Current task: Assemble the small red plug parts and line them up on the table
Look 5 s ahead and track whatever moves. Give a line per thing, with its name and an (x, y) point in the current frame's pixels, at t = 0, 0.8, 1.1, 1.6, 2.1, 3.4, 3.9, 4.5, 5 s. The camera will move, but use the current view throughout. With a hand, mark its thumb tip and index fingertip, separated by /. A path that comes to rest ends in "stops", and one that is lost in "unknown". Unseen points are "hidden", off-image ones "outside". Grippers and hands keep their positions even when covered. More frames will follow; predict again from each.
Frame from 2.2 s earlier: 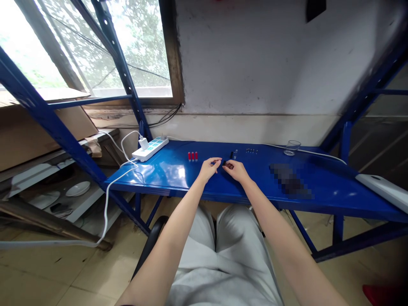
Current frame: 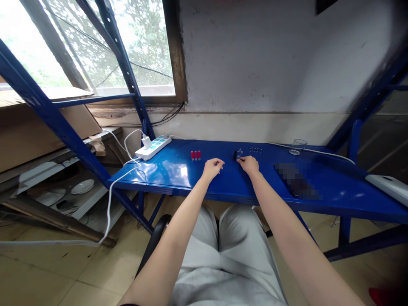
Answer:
small red plug: (200, 155) (200, 155) (200, 155) (200, 155) (207, 151) (224, 160) (223, 160) (223, 161) (216, 157)
left hand: (222, 163)/(225, 164) (218, 152)/(219, 154) (203, 152)/(202, 149) (200, 154)/(200, 153) (209, 150)/(208, 152) (223, 160)/(222, 159) (221, 158)/(221, 158) (223, 161)/(222, 159) (218, 156)/(216, 156)
right hand: (238, 160)/(240, 160) (233, 161)/(233, 166) (231, 162)/(231, 167) (231, 163)/(230, 168) (230, 163)/(231, 168) (230, 159)/(230, 164) (228, 161)/(225, 159) (228, 163)/(225, 161) (232, 162)/(230, 161)

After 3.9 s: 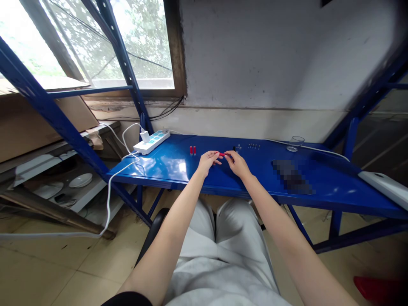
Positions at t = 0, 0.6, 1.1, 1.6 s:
small clear plastic sleeve: hidden hidden (227, 153) (238, 154)
right hand: (226, 157)/(224, 154) (226, 158)/(223, 156) (230, 157)/(229, 157) (239, 159)/(239, 160)

